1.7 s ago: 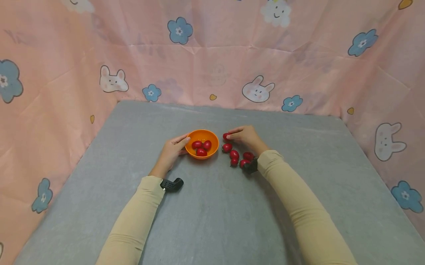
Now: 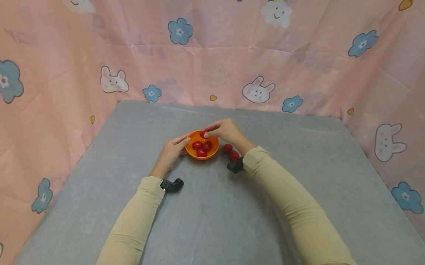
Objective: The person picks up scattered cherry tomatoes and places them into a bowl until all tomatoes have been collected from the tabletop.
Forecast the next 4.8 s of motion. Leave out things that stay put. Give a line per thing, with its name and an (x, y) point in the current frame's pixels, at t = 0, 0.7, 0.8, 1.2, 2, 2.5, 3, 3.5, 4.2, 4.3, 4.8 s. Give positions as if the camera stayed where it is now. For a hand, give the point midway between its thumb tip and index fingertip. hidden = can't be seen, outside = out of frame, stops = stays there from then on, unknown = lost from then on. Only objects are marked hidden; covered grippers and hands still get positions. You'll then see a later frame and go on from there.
red cherry tomato: (248, 157) (248, 157) (248, 157) (248, 157) (248, 157) (248, 157) (248, 157) (249, 154) (249, 150) (248, 148) (234, 141)
right hand: (210, 132) (207, 137) (207, 137) (207, 137) (233, 136) (252, 144) (257, 149) (256, 151) (256, 149) (255, 146) (242, 139)

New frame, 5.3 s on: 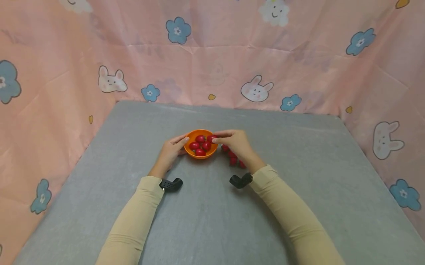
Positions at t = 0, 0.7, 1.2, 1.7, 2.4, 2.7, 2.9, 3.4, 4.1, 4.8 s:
red cherry tomato: (211, 139) (198, 143) (195, 145) stops
right hand: (219, 137) (204, 142) (201, 143) (202, 141) (232, 141) (242, 145) (246, 148) (251, 154) (249, 160) (249, 160)

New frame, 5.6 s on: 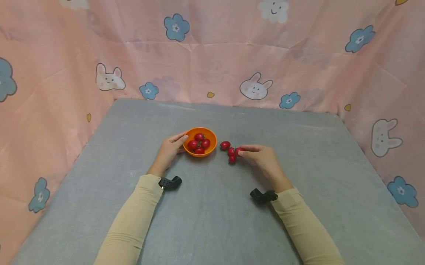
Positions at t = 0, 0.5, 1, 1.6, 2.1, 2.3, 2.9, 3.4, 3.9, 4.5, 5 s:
red cherry tomato: (239, 152) (233, 147) (221, 139) (205, 132) (198, 133) (197, 133) (193, 136) stops
right hand: (245, 150) (238, 146) (227, 138) (211, 131) (204, 130) (202, 131) (203, 131) (224, 135) (236, 146) (235, 153) (236, 157)

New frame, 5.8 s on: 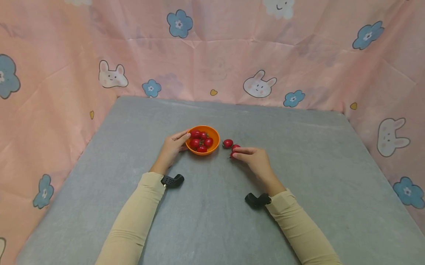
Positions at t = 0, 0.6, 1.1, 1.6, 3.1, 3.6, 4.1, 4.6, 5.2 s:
red cherry tomato: (234, 155) (227, 145) (218, 138) (210, 138) (209, 142) stops
red cherry tomato: (236, 147) (236, 147) (236, 147) (236, 147) (236, 147) (236, 147) (235, 149) (236, 146) (223, 134)
right hand: (238, 152) (233, 142) (222, 135) (215, 136) (241, 140) (243, 143) (242, 147) (242, 144) (229, 132)

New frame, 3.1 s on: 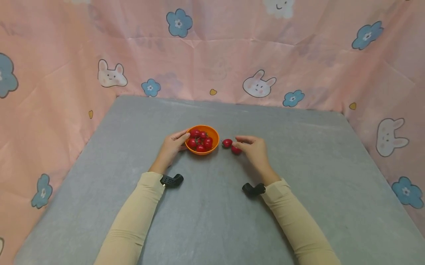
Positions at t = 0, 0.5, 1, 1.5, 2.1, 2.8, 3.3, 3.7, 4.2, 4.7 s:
red cherry tomato: (236, 149) (236, 149) (235, 149) (235, 146) (223, 134) (205, 136) stops
right hand: (240, 140) (242, 143) (242, 147) (242, 143) (229, 132) (211, 135) (209, 135) (225, 127) (232, 133) (233, 138)

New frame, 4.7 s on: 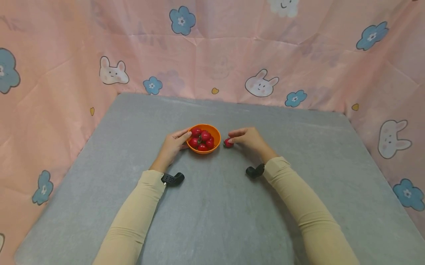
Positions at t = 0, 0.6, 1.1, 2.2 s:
red cherry tomato: (228, 143) (228, 144) (227, 145) (219, 125)
right hand: (234, 138) (234, 140) (233, 140) (225, 121)

